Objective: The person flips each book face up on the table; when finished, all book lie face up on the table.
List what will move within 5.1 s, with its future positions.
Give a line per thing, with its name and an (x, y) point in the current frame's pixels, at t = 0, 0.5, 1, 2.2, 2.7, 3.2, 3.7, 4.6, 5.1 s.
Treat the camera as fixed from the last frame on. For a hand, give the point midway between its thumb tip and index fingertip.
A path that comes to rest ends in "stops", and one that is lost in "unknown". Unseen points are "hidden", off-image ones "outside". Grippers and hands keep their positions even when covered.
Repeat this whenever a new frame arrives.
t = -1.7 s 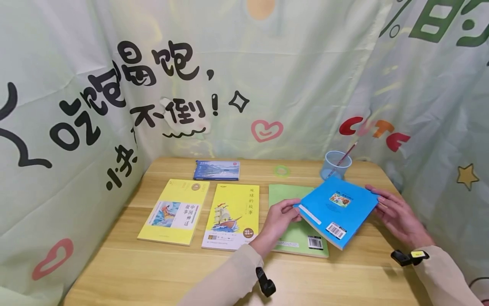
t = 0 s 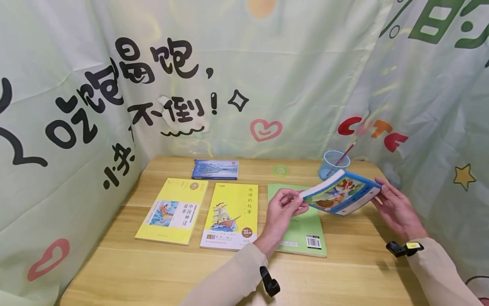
blue illustrated book: (341, 193) (342, 197) (336, 202) (343, 213) (337, 207) (333, 207) (332, 209) (352, 214) (369, 220)
left hand: (306, 198) (309, 201) (305, 199) (309, 203) (305, 202) (301, 202) (304, 203) (326, 224) (352, 240)

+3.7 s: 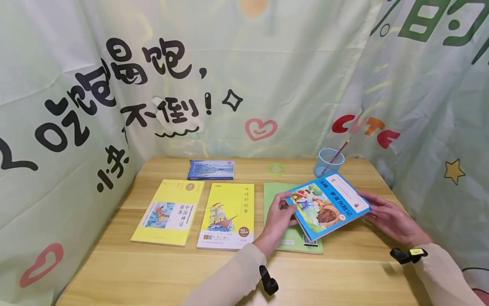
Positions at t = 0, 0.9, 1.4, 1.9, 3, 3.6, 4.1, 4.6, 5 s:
blue illustrated book: (328, 206) (347, 211) (363, 216) (363, 217) (355, 216) stops
left hand: (299, 201) (322, 221) (347, 236) (353, 244) unknown
right hand: (372, 201) (381, 188) unknown

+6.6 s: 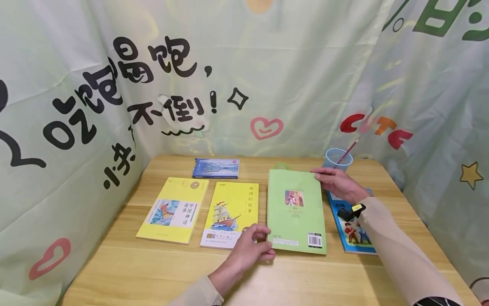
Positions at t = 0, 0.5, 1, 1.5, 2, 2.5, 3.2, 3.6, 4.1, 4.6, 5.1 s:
light green book: (296, 210) (293, 207) (293, 204) (290, 199) (291, 189) (285, 180) (285, 183) (287, 187) (288, 191) (287, 194) (286, 194)
left hand: (276, 241) (269, 229) (262, 218) (253, 204) (251, 197) (245, 187) (245, 184) (248, 188) (252, 193) stops
right hand: (318, 174) (320, 175) (328, 176) (332, 175) (339, 167) (336, 167) (334, 169) (333, 170) (329, 174) (325, 178) (324, 179)

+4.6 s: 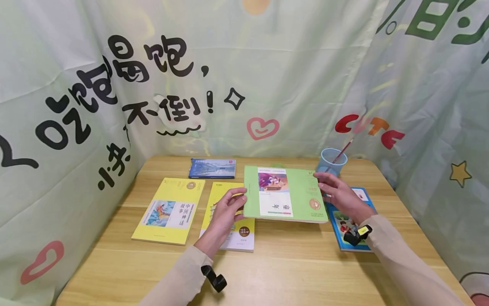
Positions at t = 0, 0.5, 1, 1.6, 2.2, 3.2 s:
light green book: (284, 193) (283, 194) (281, 192) (279, 193) (290, 201) (294, 215)
left hand: (250, 193) (250, 196) (248, 194) (243, 197) (260, 218) (278, 247)

